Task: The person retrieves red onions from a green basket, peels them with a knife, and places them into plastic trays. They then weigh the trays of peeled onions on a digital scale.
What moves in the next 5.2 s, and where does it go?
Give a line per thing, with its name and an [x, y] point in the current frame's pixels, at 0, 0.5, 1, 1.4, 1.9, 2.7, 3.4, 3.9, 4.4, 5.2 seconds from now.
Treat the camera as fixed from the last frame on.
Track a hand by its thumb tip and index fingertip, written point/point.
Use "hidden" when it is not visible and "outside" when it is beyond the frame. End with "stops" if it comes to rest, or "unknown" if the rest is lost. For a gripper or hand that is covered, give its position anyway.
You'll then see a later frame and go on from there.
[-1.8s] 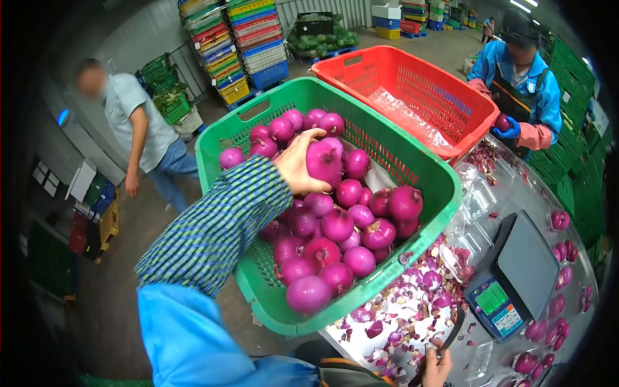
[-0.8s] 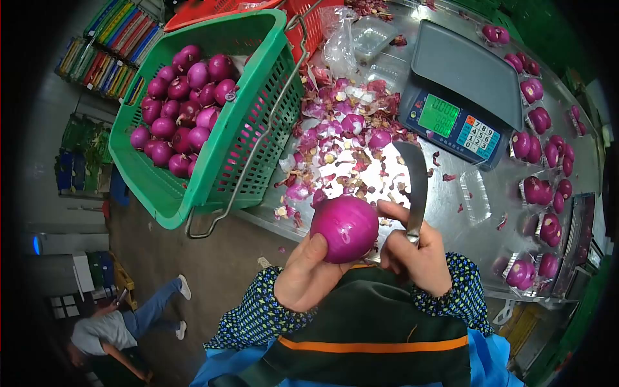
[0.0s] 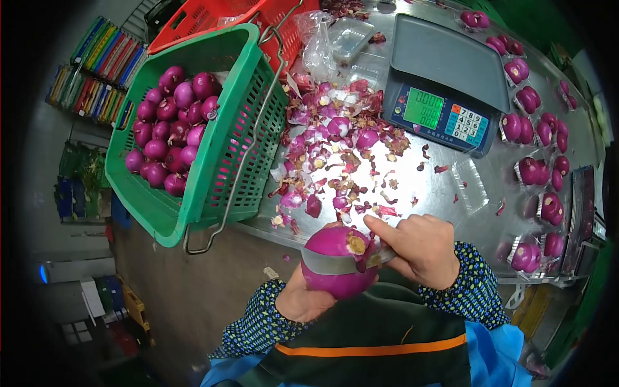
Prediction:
curved knife with red handle: [366, 261] [394, 215] [489, 180] [453, 187] [374, 201] [419, 232] [338, 248] [365, 257] [417, 238] [527, 225]
red onion: [339, 261] [353, 241] [488, 195] [489, 194] [491, 191] [491, 191] [491, 191] [491, 191] [491, 191] [518, 212]
red onion: hidden hidden hidden [156, 150] [134, 142] [325, 278] [314, 256] [330, 268] [374, 223] [502, 194]
clear plastic tray: [469, 186] [469, 186] [469, 186] [469, 186] [469, 186] [469, 186] [469, 186] [469, 186] [469, 186] [511, 203]
left hand: [334, 297]/[345, 229] [369, 275]/[345, 206] [143, 148]/[115, 120] [161, 151]/[139, 148] [136, 161]/[122, 124] [340, 317]/[320, 237] [305, 289]/[305, 219] [329, 316]/[311, 223] [378, 229]/[414, 242] [504, 207]/[511, 178]
right hand: [387, 261]/[370, 222] [391, 242]/[376, 208] [484, 198]/[496, 182] [360, 226]/[366, 215] [360, 208]/[361, 199] [391, 233]/[376, 207] [365, 236]/[338, 205] [386, 244]/[371, 217] [424, 257]/[424, 239] [523, 228]/[525, 223]

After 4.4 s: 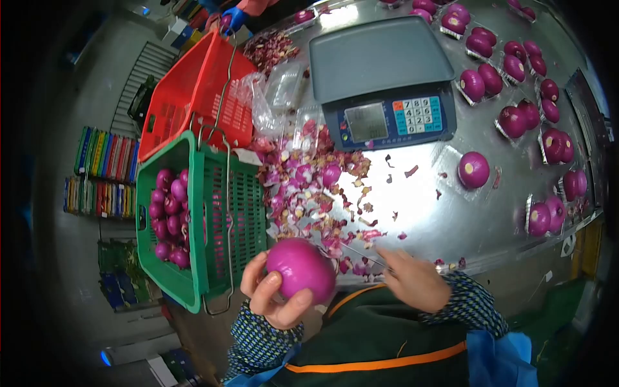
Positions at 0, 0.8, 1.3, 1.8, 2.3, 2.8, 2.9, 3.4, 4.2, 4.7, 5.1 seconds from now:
curved knife with red handle: [377, 263] [530, 184] [527, 202] [487, 198] [378, 245] [317, 224] [319, 230] [326, 266] [308, 303] [316, 304] [329, 256]
red onion: [473, 169] [515, 175] [528, 171] stops
red onion: [300, 273] [489, 165] [508, 163] stops
red onion: hidden hidden hidden hidden hidden hidden [226, 216] [237, 210] [327, 300] [330, 314] [336, 276]
clear plastic tray: [462, 171] [506, 167] [514, 169] stops
clear plastic tray: hidden hidden [283, 61] [337, 209] [464, 225] stops
left hand: [313, 273]/[307, 290] [492, 182]/[488, 145] [305, 66]/[294, 56] [327, 197]/[327, 192] [165, 265]/[154, 252] [209, 228]/[198, 211] [197, 216]/[194, 209] [223, 215]/[202, 206] [242, 317]/[277, 274] [273, 347]/[289, 283] [282, 313]/[290, 267]
right hand: [389, 279]/[386, 261] [526, 191]/[528, 183] [522, 193]/[524, 184] [469, 193]/[467, 185] [370, 251]/[372, 267] [312, 234]/[318, 249] [312, 239]/[319, 252] [314, 275]/[325, 284] [320, 291]/[291, 272] [324, 292]/[299, 266] [315, 285]/[306, 259]

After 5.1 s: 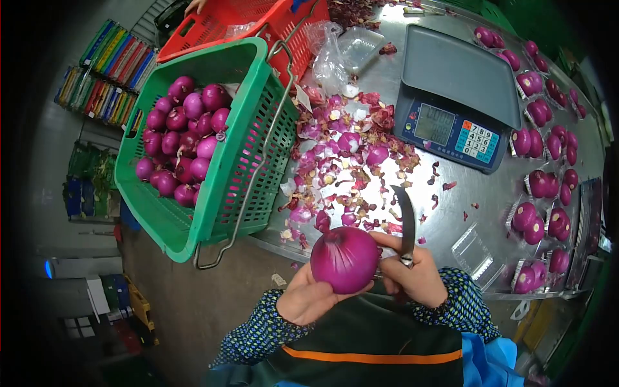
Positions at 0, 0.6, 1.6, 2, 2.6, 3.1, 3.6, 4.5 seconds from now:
curved knife with red handle: [407, 242] [411, 260] [395, 205] [401, 212] [362, 303] [420, 261] [394, 251] [500, 287]
red onion: [344, 259] [319, 267] [486, 254] stops
red onion: hidden hidden [253, 93] [238, 87] [321, 286] [327, 316] [325, 249] [465, 247]
left hand: [338, 296]/[344, 240] [348, 305]/[310, 236] [246, 107]/[233, 82] [239, 102]/[231, 77] [292, 320]/[326, 255] [319, 354]/[323, 268] [306, 269]/[322, 226] [454, 271]/[478, 233]
right hand: [382, 270]/[374, 238] [376, 270]/[372, 223] [379, 210]/[381, 209] [383, 217]/[385, 215] [384, 285]/[366, 257] [398, 261]/[392, 231] [371, 258]/[363, 227] [491, 279]/[493, 272]

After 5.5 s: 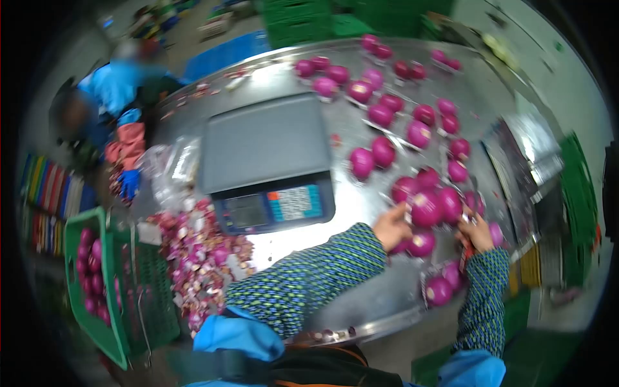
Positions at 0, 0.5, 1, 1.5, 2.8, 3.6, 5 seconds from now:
curved knife with red handle: [469, 227] [421, 270] [342, 330] [213, 316] [223, 310] [210, 318] [192, 359]
green plastic basket: [118, 285] [118, 285] [118, 285] [118, 285] [101, 252] [116, 249] [116, 249]
red onion: [426, 208] [429, 220] stops
red onion: hidden hidden hidden hidden [89, 236] [64, 263] [179, 368]
clear plastic tray: hidden [186, 159] [206, 207] hidden [338, 293] stops
left hand: [412, 232]/[412, 203] [190, 177]/[187, 174] [192, 217]/[189, 210] [148, 354]/[130, 333] [116, 301]/[110, 289] [64, 280]/[55, 245] outside/[161, 345]
right hand: [461, 225]/[463, 210] [412, 270]/[418, 252] [328, 333]/[357, 302] [211, 327]/[207, 311] [218, 319]/[224, 323] [206, 323]/[211, 329] [196, 363]/[175, 343]

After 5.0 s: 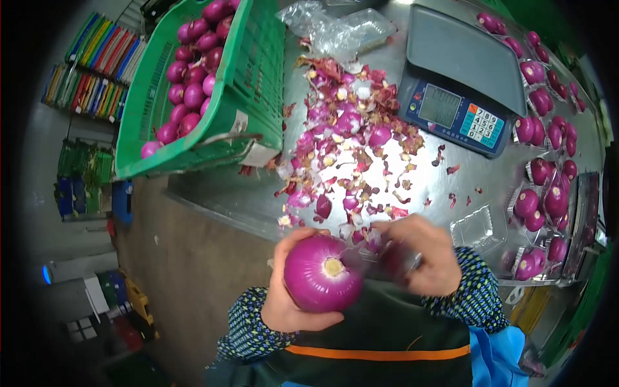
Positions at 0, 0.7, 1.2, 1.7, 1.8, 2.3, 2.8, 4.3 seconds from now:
curved knife with red handle: [401, 259] [377, 201] [383, 214] [394, 206] [396, 205] [400, 237] [400, 200] [415, 165]
red onion: [323, 274] [331, 256] [333, 266] [337, 270] [338, 270] [329, 259] [335, 261] [330, 238]
left hand: [342, 321]/[307, 228] [345, 298]/[317, 211] [352, 307]/[318, 223] [358, 313]/[323, 236] [360, 312]/[324, 239] [303, 302]/[329, 212] [345, 314]/[320, 210] [344, 267]/[331, 201]
right hand: [388, 267]/[379, 226] [364, 257]/[359, 240] [371, 274]/[368, 248] [379, 273]/[375, 241] [380, 272]/[375, 246] [383, 265]/[373, 239] [380, 251]/[381, 246] [398, 180]/[394, 146]

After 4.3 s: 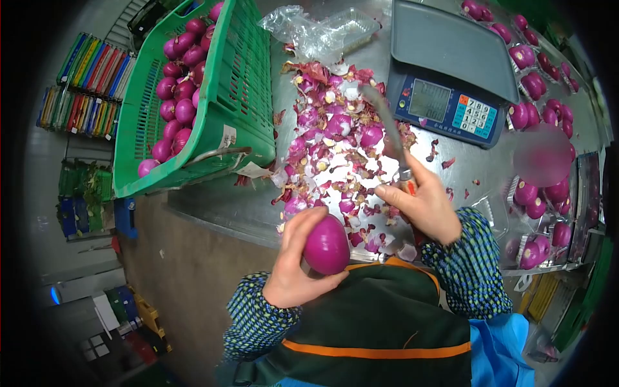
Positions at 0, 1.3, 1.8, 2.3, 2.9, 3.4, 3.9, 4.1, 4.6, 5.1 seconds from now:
curved knife with red handle: [402, 166] [529, 277] [415, 267] [397, 236] [369, 189] [381, 199] [363, 286] [424, 214] [360, 281] [379, 238]
red onion: [324, 245] [493, 227] [490, 217] stops
dark red onion: hidden hidden hidden [218, 113] [239, 114] [122, 165] [329, 290] [335, 321] [319, 284] [325, 279]
left hand: [340, 272]/[321, 209] [486, 247]/[505, 217] [299, 182]/[302, 134] [185, 146]/[187, 118] [234, 135]/[249, 92] [97, 196]/[148, 121] [307, 323]/[333, 248] [314, 356]/[345, 270] [344, 326]/[300, 241] [343, 318]/[295, 237]
right hand: [385, 184]/[379, 149] [548, 252]/[540, 260] [407, 280]/[410, 253] [368, 252]/[367, 252] [351, 203]/[351, 198] [364, 216]/[359, 199] [381, 278]/[358, 242] [418, 240]/[403, 214] [376, 277]/[358, 240] [372, 253]/[355, 215]

